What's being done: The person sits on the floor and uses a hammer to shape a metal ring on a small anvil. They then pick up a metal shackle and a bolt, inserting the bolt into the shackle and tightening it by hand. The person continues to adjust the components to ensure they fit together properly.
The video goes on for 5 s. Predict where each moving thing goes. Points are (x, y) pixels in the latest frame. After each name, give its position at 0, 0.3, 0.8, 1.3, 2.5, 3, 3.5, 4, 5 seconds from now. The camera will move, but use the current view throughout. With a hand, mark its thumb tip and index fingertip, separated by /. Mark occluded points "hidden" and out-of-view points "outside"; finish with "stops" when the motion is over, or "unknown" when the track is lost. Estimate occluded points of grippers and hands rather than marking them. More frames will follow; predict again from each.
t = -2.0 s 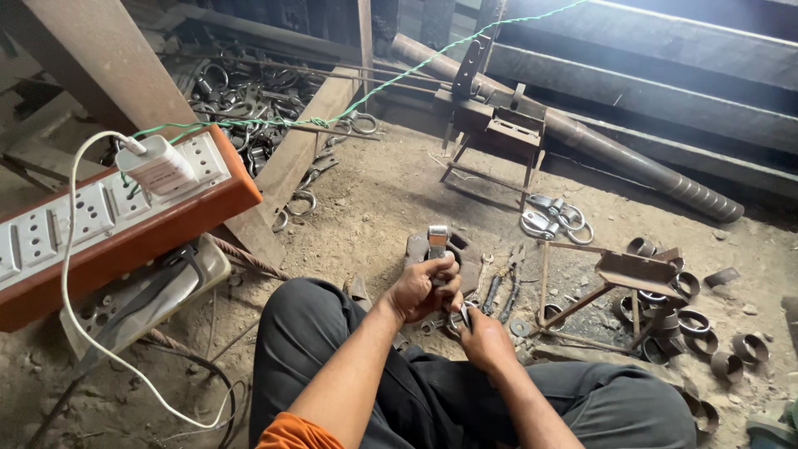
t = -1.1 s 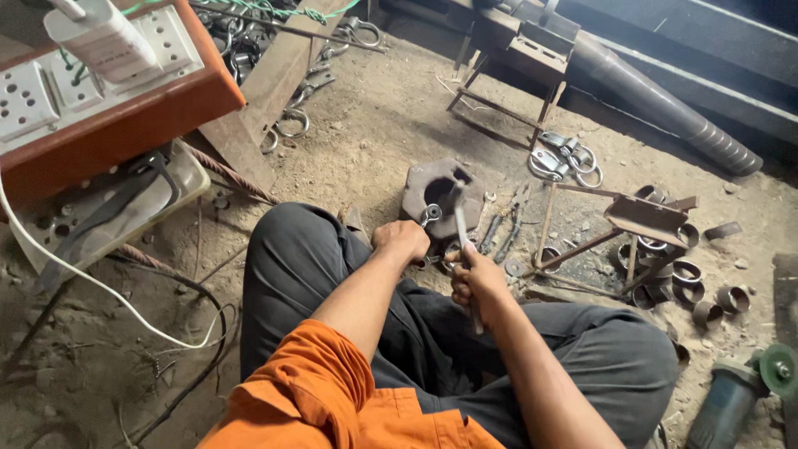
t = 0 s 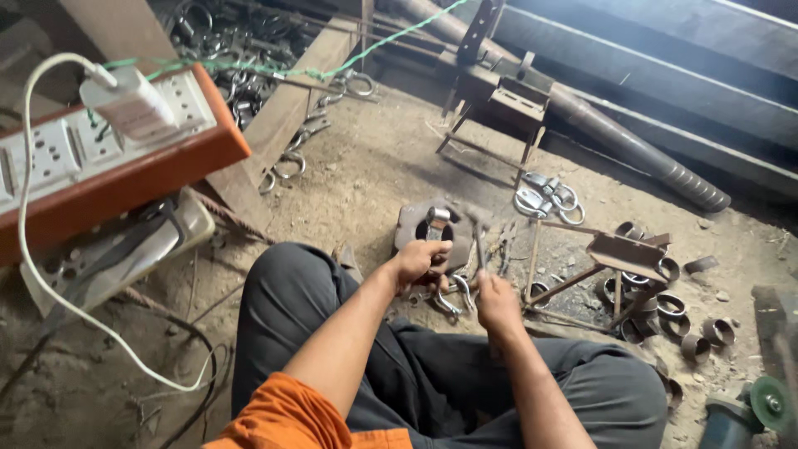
small metal hammer: (480, 259) (477, 272) (490, 274) hidden (480, 282) stops
folded steel strap bracket: (436, 228) (426, 216) (431, 218) (480, 254) (482, 257) (483, 255) (481, 257) (482, 257) (441, 231)
left hand: (448, 244)/(439, 263) (436, 223)/(426, 245) (442, 228)/(431, 249) (483, 282)/(465, 296) (473, 241)/(473, 240) (475, 236)/(474, 233) (474, 243)/(473, 240) (474, 244)/(470, 244) (446, 209)/(449, 212)
right hand: (481, 273)/(471, 288) (475, 278)/(467, 292) (478, 281)/(491, 288) (502, 249)/(495, 239) (495, 255)/(492, 238) (495, 251)/(490, 239) (493, 254)/(487, 242) (493, 253)/(488, 241) (473, 286)/(474, 280)

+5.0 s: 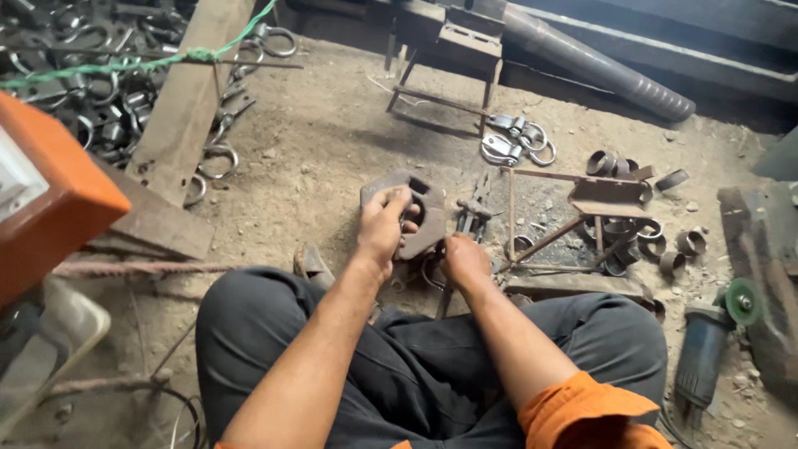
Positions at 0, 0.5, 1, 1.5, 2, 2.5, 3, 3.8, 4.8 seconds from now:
folded steel strap bracket: (407, 218) (404, 214) (440, 254) (451, 251) (442, 256) (444, 265) (415, 222) (428, 229) (437, 251)
steel bow shackle: (435, 269) (435, 258) (484, 224) (490, 224) (477, 227) (468, 229) (414, 172) (421, 176) (458, 212)
left hand: (408, 192)/(412, 193) (397, 187)/(404, 191) (432, 218)/(451, 241) (464, 244)/(470, 239) (466, 253)/(470, 231) (469, 260)/(463, 223) (422, 201)/(418, 178) (420, 208)/(428, 179) (456, 254)/(460, 212)
right hand: (453, 259)/(452, 252) (449, 254)/(454, 244) (509, 226)/(503, 221) (511, 226)/(507, 222) (503, 228)/(500, 223) (492, 228)/(487, 217) (448, 279)/(448, 274) (469, 244)/(471, 242) (476, 262)/(471, 257)

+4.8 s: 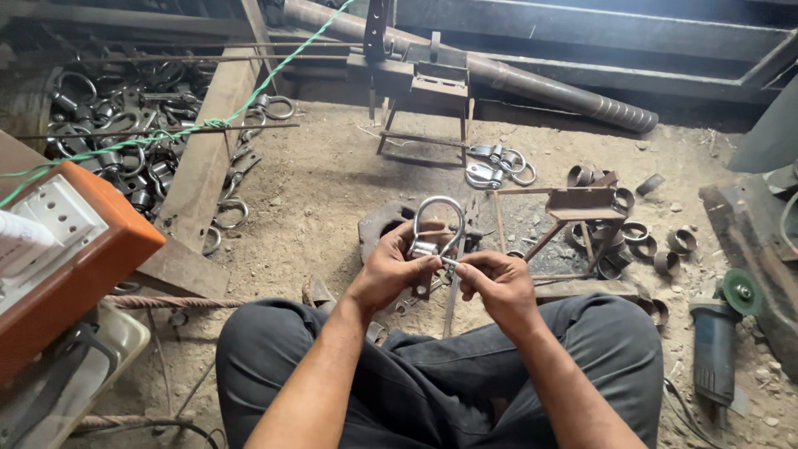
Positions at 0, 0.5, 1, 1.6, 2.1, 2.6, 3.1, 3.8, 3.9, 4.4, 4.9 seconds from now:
small metal hammer: (454, 284) (454, 284) (454, 284) (454, 284) (454, 284) (454, 284) (454, 284) (454, 284) (454, 284) (456, 279) (468, 251)
folded steel strap bracket: (424, 262) (430, 264) (431, 266) (432, 264) (439, 265) (443, 272) (444, 275) (444, 276) (440, 271) (420, 262) (404, 250)
steel bow shackle: (438, 224) (446, 228) (444, 229) (440, 227) (444, 223) (449, 232) (451, 233) (451, 236) (443, 230) (411, 214) (390, 207)
steel bolt: (450, 262) (453, 262) (448, 260) (446, 259) (448, 256) (451, 262) (453, 264) (453, 265) (449, 257) (421, 240) (403, 231)
left hand: (440, 263)/(442, 226) (449, 271)/(449, 224) (451, 272)/(446, 224) (441, 269)/(432, 238) (439, 266)/(454, 224) (446, 271)/(457, 231) (446, 272)/(460, 234) (445, 271)/(452, 228) (440, 266)/(442, 232) (411, 250)/(409, 214) (396, 237)/(386, 210)
right hand: (461, 270)/(457, 267) (459, 267)/(464, 256) (460, 265)/(456, 263) (464, 266)/(462, 260) (465, 260)/(462, 258) (469, 263)/(460, 274) (469, 271)/(457, 277) (467, 261)/(458, 289) (472, 264)/(461, 277) (445, 301)/(462, 278) (463, 269)/(461, 273)

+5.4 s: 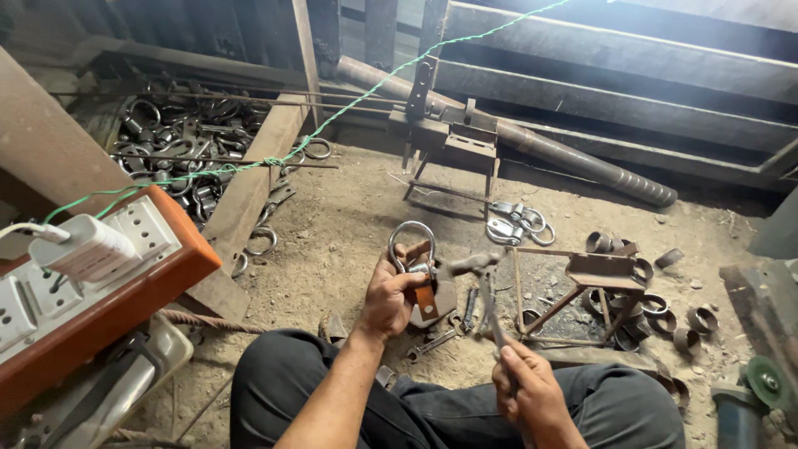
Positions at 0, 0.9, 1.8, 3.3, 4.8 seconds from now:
small metal hammer: (493, 318) (484, 305) (473, 325) stops
folded steel strap bracket: (423, 288) (410, 281) (413, 287) outside hidden
steel bow shackle: (413, 247) (385, 243) (388, 243) (462, 390) hidden
left hand: (418, 273)/(409, 249) (407, 260)/(389, 227) (412, 252)/(392, 239) outside/(445, 347) unknown
right hand: (505, 350)/(487, 334) (499, 335)/(495, 310) (410, 406)/(418, 395) outside outside

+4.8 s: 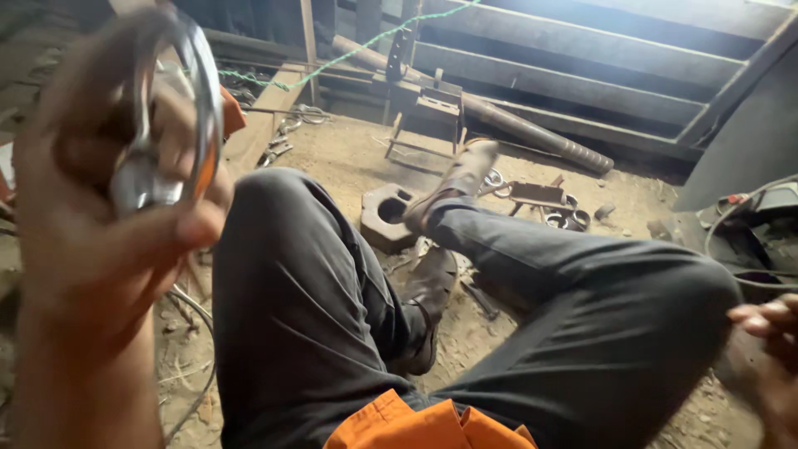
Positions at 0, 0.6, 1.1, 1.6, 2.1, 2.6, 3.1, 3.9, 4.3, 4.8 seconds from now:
folded steel strap bracket: (150, 190) (250, 109) (371, 224) (374, 250) (417, 130) hidden hidden hidden hidden hidden
steel bow shackle: (175, 106) (289, 65) (389, 209) (395, 239) (463, 131) (451, 165) (395, 199) (372, 203) (375, 175) (436, 89)
left hand: (231, 221)/(167, 48) (301, 169)/(303, 35) (404, 220)/(399, 172) (392, 252)/(400, 223) (461, 116)/(457, 129) (448, 152)/(449, 155) (393, 187)/(390, 187) (370, 191)/(369, 192) (364, 160)/(361, 165) (414, 65)/(409, 58)
right hand: (771, 307)/(755, 310) (741, 264)/(718, 254) (588, 223)/(562, 218) (532, 236)/(499, 242) (436, 256)/(425, 253) (404, 261)/(403, 262) (402, 269)/(410, 271) (397, 266)/(394, 265) (397, 254)/(390, 246) (360, 191)/(362, 208)

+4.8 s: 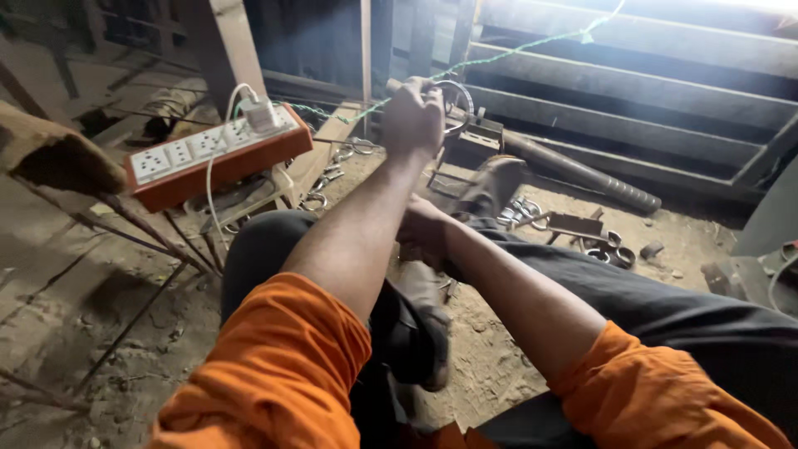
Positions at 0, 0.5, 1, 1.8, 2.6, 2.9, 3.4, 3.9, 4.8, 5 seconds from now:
folded steel strap bracket: hidden hidden (421, 244) (428, 238) (430, 235) (431, 235) (434, 233) (434, 235) (437, 228) (437, 225)
steel bow shackle: (450, 109) (429, 150) (425, 217) (430, 209) (429, 203) (431, 202) (435, 203) (430, 202) (436, 196) (436, 193)
steel bolt: hidden hidden (424, 232) (431, 230) (431, 224) (433, 223) (434, 222) (434, 223) (440, 217) (440, 215)
small steel nut: hidden hidden (443, 236) (439, 222) (438, 221) (440, 218) (441, 222) (442, 217) (447, 220) (447, 220)
left hand: (432, 89)/(427, 84) (420, 131)/(415, 130) (415, 210)/(415, 213) (418, 204)/(421, 209) (428, 204)/(425, 210) (429, 203)/(429, 208) (432, 202)/(432, 207) (430, 202)/(428, 206) (438, 199)/(431, 201) (441, 198)/(430, 199)
right hand: (384, 198)/(386, 213) (435, 270)/(431, 265) (447, 236)/(446, 233) (441, 227)/(442, 221) (442, 231)/(442, 222) (442, 225)/(442, 216) (445, 220)/(446, 226) (446, 220)/(449, 213) stops

